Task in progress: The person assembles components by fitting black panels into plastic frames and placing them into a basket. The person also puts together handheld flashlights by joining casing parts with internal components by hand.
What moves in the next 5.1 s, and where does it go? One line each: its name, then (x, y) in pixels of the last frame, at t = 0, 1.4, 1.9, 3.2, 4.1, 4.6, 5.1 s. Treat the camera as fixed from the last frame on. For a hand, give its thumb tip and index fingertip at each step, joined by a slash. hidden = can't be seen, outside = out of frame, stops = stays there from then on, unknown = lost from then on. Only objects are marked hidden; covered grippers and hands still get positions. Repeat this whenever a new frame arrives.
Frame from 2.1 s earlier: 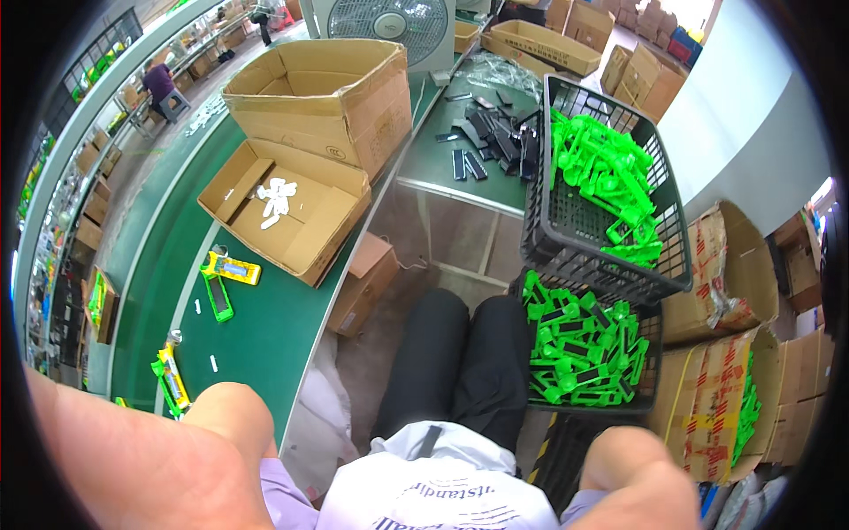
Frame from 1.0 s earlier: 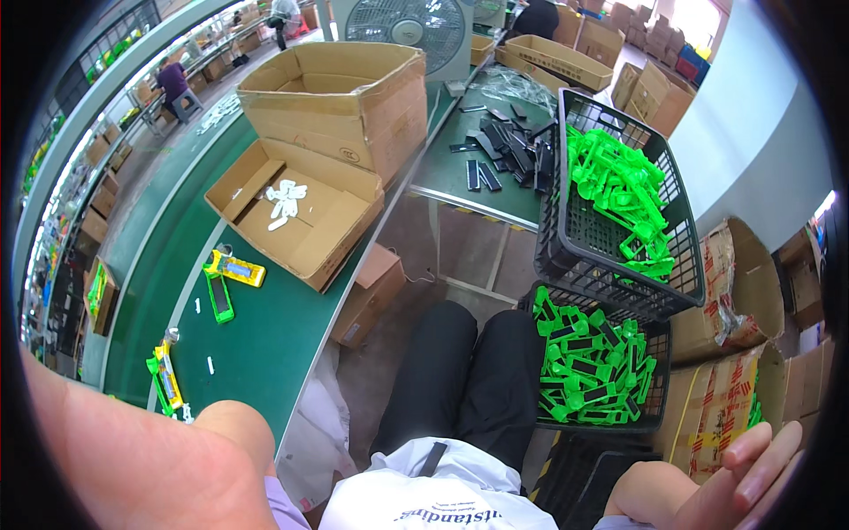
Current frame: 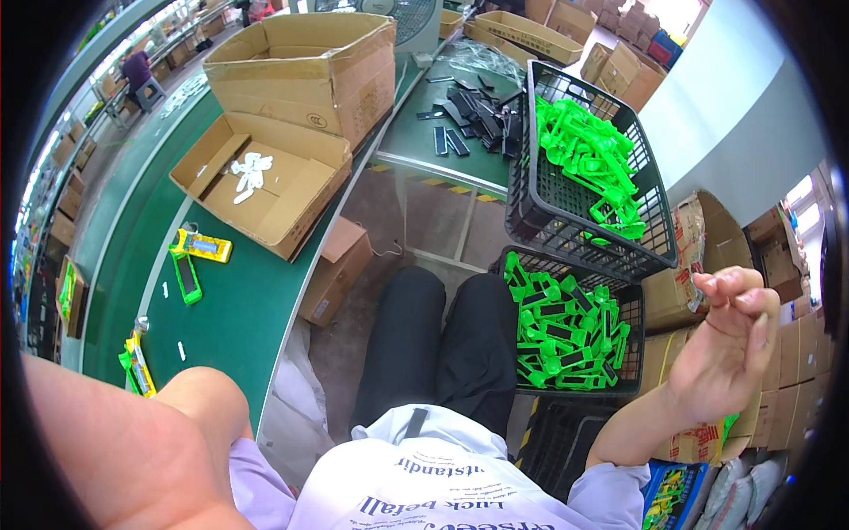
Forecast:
green plastic frame: hidden (620, 226) (628, 219) (446, 230) (451, 236) stops
left hand: (97, 441)/(75, 390) (410, 264)/(416, 258) (424, 270)/(423, 263) (427, 230)/(439, 226) (432, 231)/(442, 230) stops
right hand: (765, 331)/(743, 302) (623, 209)/(628, 215) (658, 181)/(660, 183) (458, 142)/(473, 136) (478, 148)/(485, 142) (471, 146)/(482, 140) (457, 148)/(472, 143)

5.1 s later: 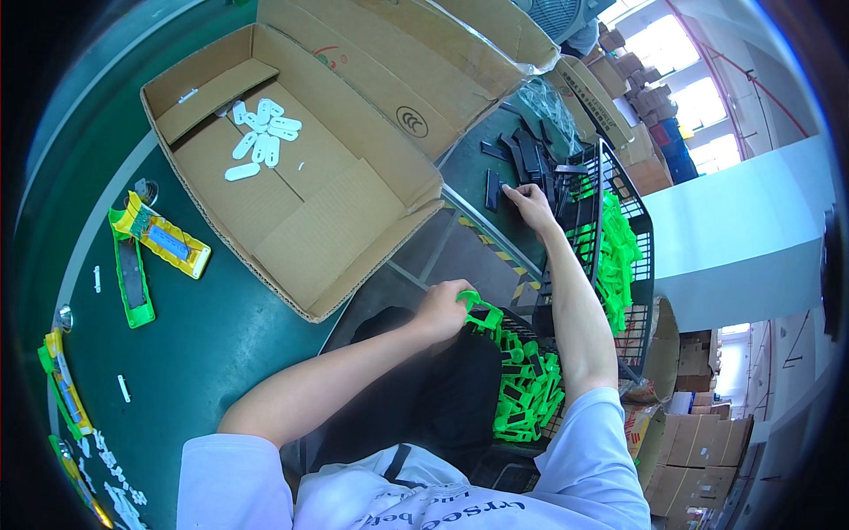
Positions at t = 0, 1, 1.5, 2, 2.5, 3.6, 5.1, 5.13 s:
green plastic frame: (482, 311) (479, 280) (475, 286) (477, 285) (484, 286) (498, 292) (486, 340) (483, 343)
black rectangular panel: (511, 195) (513, 229) (495, 274) (497, 277) (502, 281) (513, 292) (494, 341) (490, 345)
left hand: (467, 296)/(474, 293) (464, 293)/(468, 277) (469, 286)/(479, 279) (478, 275)/(476, 283) (478, 276)/(478, 285) (481, 294)/(485, 294) (469, 328)/(469, 327) (469, 336)/(469, 331)
right hand: (503, 197)/(518, 198) (527, 206)/(518, 206) (507, 271)/(502, 251) (501, 273)/(516, 253) (509, 279)/(523, 272) (523, 284)/(540, 280) (507, 347)/(513, 353) (504, 350)/(510, 358)

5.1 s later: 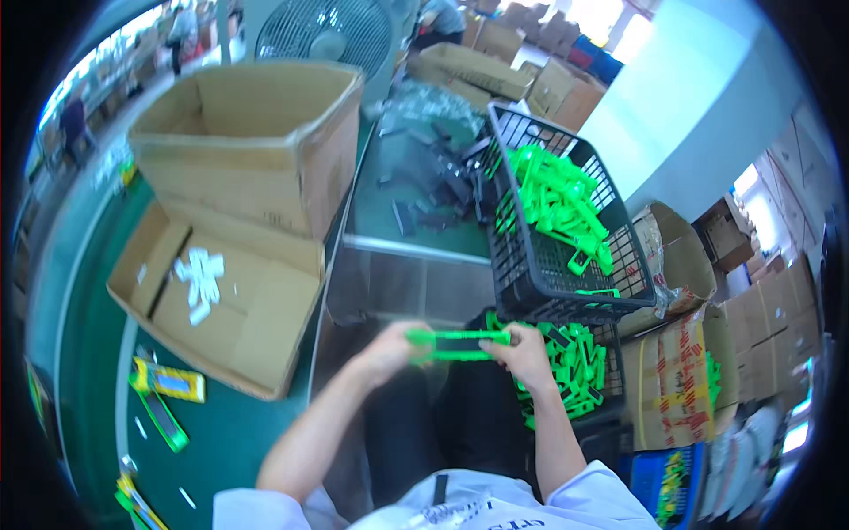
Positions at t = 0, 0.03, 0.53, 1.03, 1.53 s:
green plastic frame: (459, 344) (457, 349) (458, 350) (469, 359) (478, 374)
black rectangular panel: (460, 344) (459, 349) (463, 352) (481, 359) (484, 374)
left hand: (434, 343)/(435, 341) (438, 349)/(437, 345) (450, 351)/(442, 350) (458, 357)/(444, 357) (461, 365)/(455, 357)
right hand: (484, 341)/(496, 343) (483, 345)/(495, 349) (481, 354)/(498, 364) (490, 378)/(511, 341) (502, 399)/(517, 371)

